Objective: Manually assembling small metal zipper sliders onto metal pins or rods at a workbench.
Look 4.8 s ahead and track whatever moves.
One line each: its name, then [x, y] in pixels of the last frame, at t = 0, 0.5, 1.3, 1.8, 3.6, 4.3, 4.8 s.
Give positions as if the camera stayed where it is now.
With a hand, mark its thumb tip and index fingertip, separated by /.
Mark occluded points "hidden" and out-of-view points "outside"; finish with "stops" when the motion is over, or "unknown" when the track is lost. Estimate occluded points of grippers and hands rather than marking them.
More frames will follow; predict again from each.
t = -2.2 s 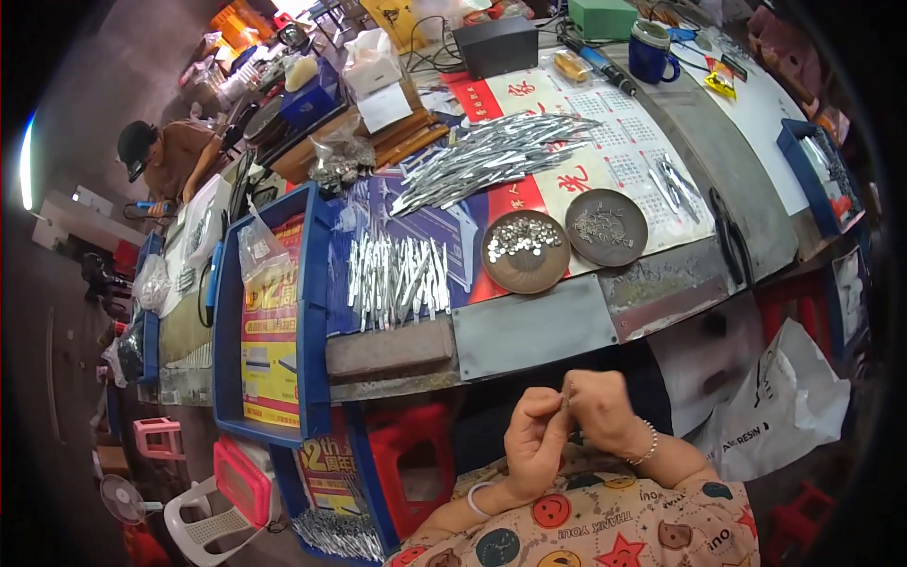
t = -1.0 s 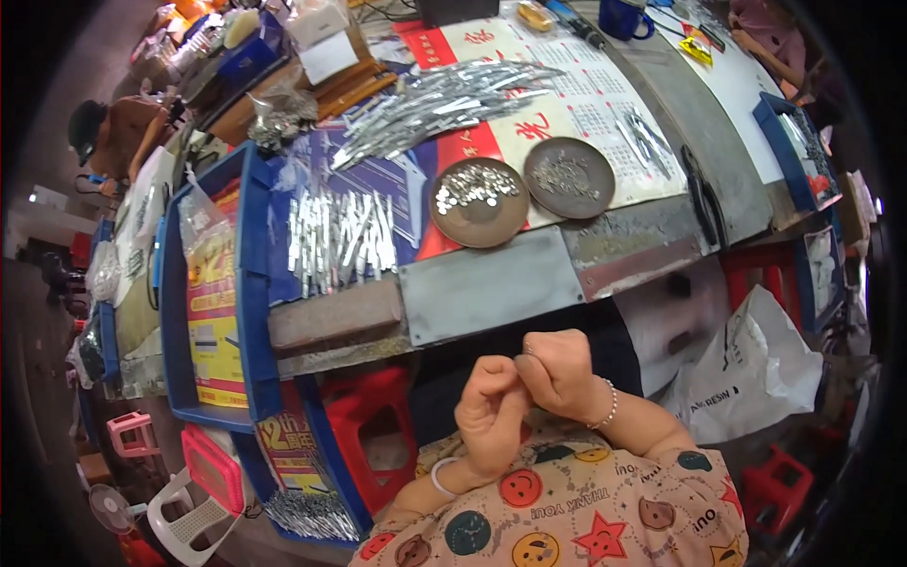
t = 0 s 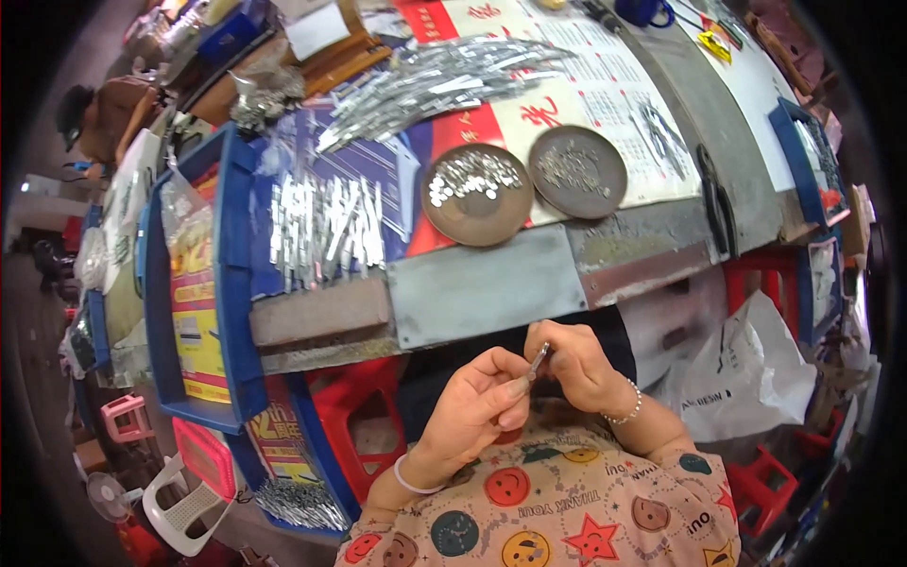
thin silver metal rod: hidden hidden hidden [435, 128] [560, 352] [522, 347] [522, 349]
left hand: [518, 380]/[525, 371] [335, 222]/[330, 211] [409, 130]/[404, 118] [445, 153]/[435, 144] [549, 363]/[556, 352] [511, 357]/[520, 359] [508, 356]/[519, 363]
right hand: [544, 353]/[536, 362] [517, 362]/[523, 353] [514, 368]/[521, 360] [539, 353]/[542, 345] [602, 165]/[597, 155] [557, 306]/[564, 301] [541, 346]/[540, 333]

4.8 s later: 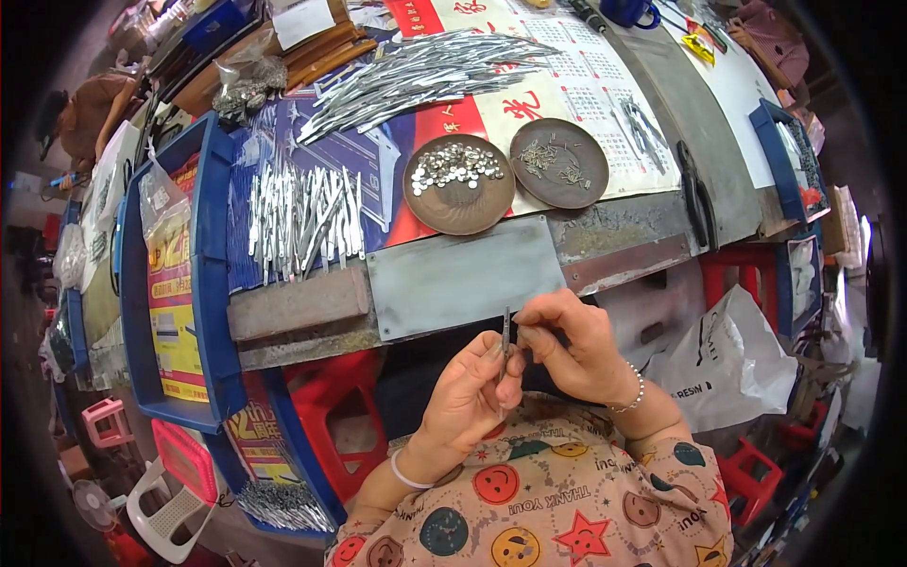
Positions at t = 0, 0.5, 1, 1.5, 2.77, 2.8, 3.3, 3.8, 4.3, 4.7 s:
thin silver metal rod: [506, 337] [499, 338] [501, 344] [496, 339] [479, 360] [478, 360] [476, 345] [479, 335] [501, 336] [505, 343]
left hand: [491, 344]/[503, 352] [483, 338]/[505, 350] [499, 349]/[500, 356] [487, 358]/[491, 362] [473, 375]/[487, 357] [471, 375]/[486, 357] [470, 366]/[482, 349] [476, 354]/[481, 335] [494, 359]/[501, 332] [499, 370]/[504, 340]
right hand: [526, 333]/[524, 320] [508, 339]/[510, 328] [508, 349]/[499, 321] [494, 355]/[511, 349] [494, 206]/[487, 193] [494, 200]/[487, 187] [503, 241]/[495, 225] [515, 324]/[514, 316] [511, 361]/[514, 351] [509, 362]/[521, 355]

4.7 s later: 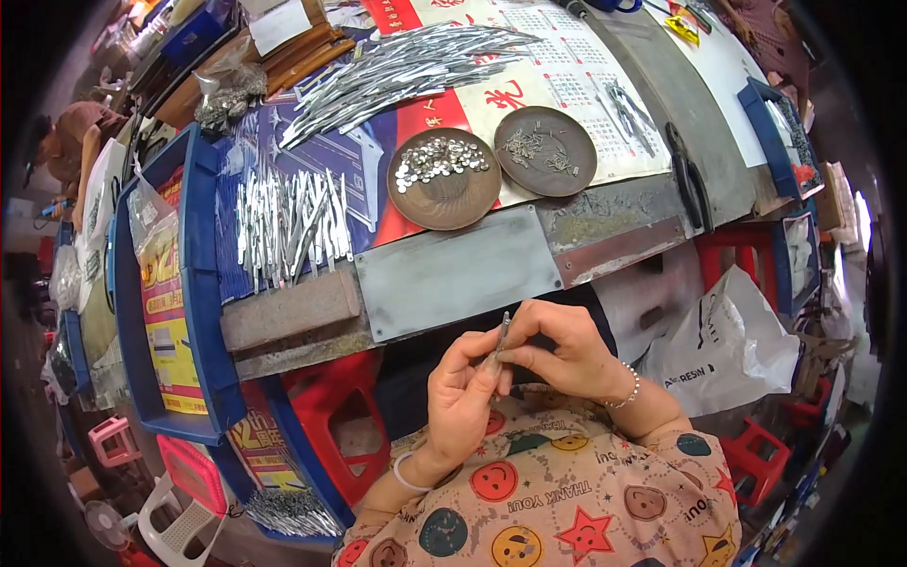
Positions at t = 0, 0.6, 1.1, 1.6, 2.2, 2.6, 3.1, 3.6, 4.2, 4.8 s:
thin silver metal rod: [502, 336] [463, 342] [493, 357] [515, 362] [509, 362] [510, 376] [508, 366] [538, 367] [539, 385] hidden
left hand: [498, 364]/[501, 333] [468, 366]/[463, 353] [491, 376]/[491, 373] [512, 389]/[513, 366] [502, 385]/[499, 370] [505, 396]/[500, 386] [502, 389]/[497, 377] [517, 386]/[523, 373] [526, 390]/[543, 377] [337, 273]/[332, 258]
right hand: [508, 356]/[518, 347] [477, 360]/[482, 350] [480, 375]/[503, 368] [537, 320]/[581, 273] [522, 324]/[526, 340] [500, 398]/[516, 390] [518, 327]/[570, 260] [557, 342]/[567, 297] [535, 356]/[543, 366] [569, 283]/[561, 285]

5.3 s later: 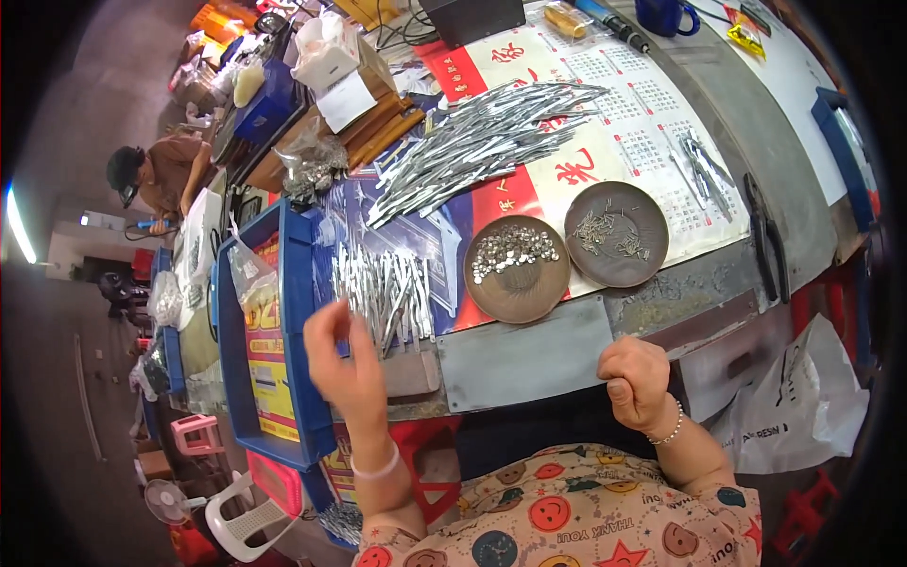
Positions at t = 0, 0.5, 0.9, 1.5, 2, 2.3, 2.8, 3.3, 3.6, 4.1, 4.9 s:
left hand: [353, 324]/[342, 305] outside outside outside outside outside outside outside outside [412, 440]/[467, 408] [490, 478]/[483, 468]
right hand: [604, 385]/[609, 377] [608, 382]/[611, 376] [607, 377]/[613, 373] [606, 377]/[612, 374] [512, 366]/[512, 351] [415, 310]/[408, 310] [399, 295]/[400, 293] [493, 408]/[485, 399] [537, 444]/[537, 435] [547, 448]/[548, 439] [543, 452]/[536, 433]

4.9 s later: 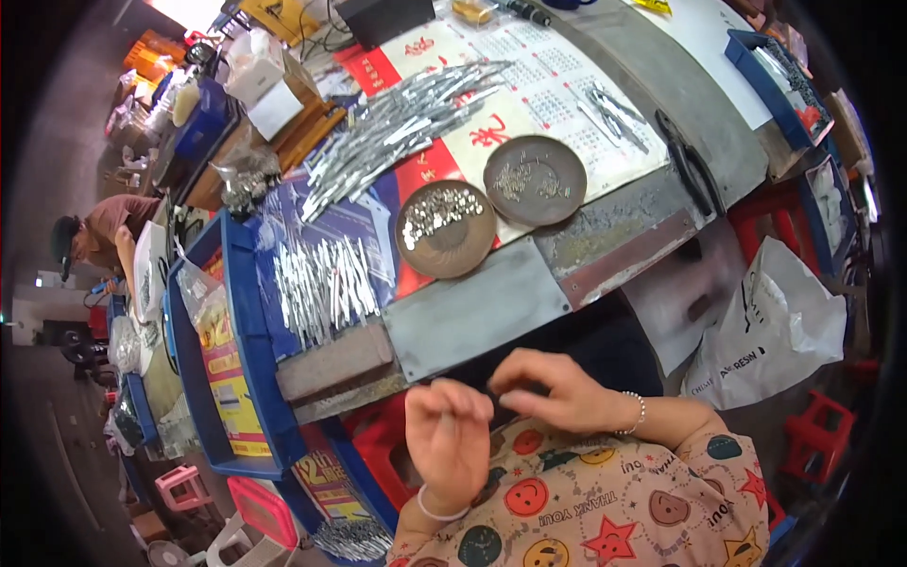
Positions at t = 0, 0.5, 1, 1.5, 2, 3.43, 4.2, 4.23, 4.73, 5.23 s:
thin silver metal rod: hidden hidden hidden hidden hidden hidden hidden hidden [393, 339] [485, 355]
left hand: [454, 427]/[445, 418] [473, 394]/[455, 390] [467, 391]/[451, 393] [457, 412]/[446, 404] outside [373, 219]/[370, 197] [351, 159]/[343, 160] [349, 158]/[341, 160] [372, 307]/[362, 309] [483, 373]/[491, 351]
right hand: [507, 402]/[497, 385] [490, 400]/[463, 367] [485, 384]/[455, 367] [511, 397]/[505, 391] [501, 395]/[498, 390] [502, 376]/[491, 362] outside outside outside [568, 326]/[552, 304]

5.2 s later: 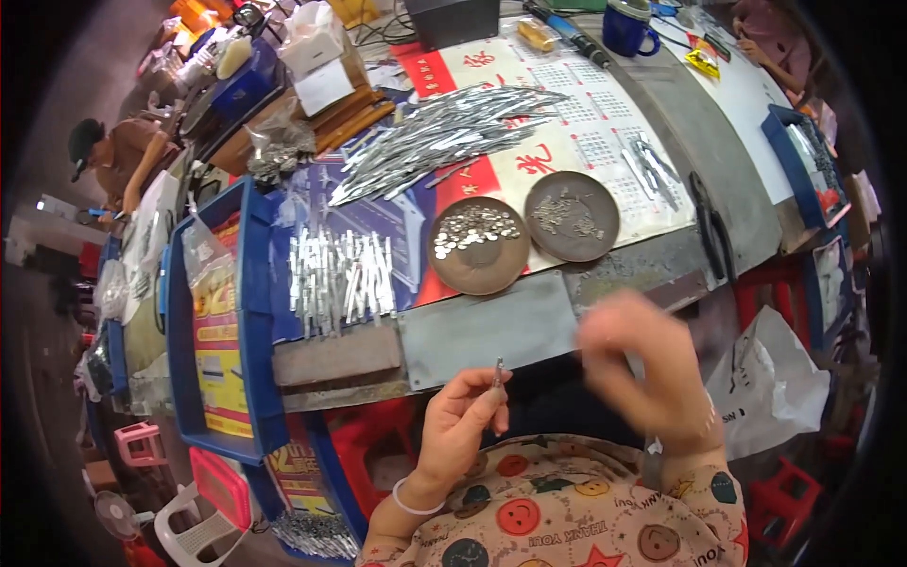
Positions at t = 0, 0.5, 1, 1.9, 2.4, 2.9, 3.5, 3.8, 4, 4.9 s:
thin silver metal rod: [497, 377] [529, 402] [520, 405] [528, 387] [533, 394] [535, 383] [540, 393] [543, 405] [545, 418] [500, 401]
left hand: [493, 394]/[503, 374] [525, 423]/[537, 405] [514, 416]/[537, 405] [518, 394]/[531, 397] [520, 398]/[533, 404] [527, 399]/[531, 407] [533, 413]/[535, 421] [536, 421]/[536, 429] [536, 434]/[536, 440] [496, 419]/[508, 406]
right hand: [595, 363]/[585, 341] [587, 226]/[592, 214] [594, 210]/[597, 202] [571, 309]/[568, 298] [546, 389]/[546, 380] [540, 407]/[532, 389] [541, 406]/[550, 405] [543, 419]/[550, 410] [545, 427]/[542, 418] [477, 272]/[456, 258]

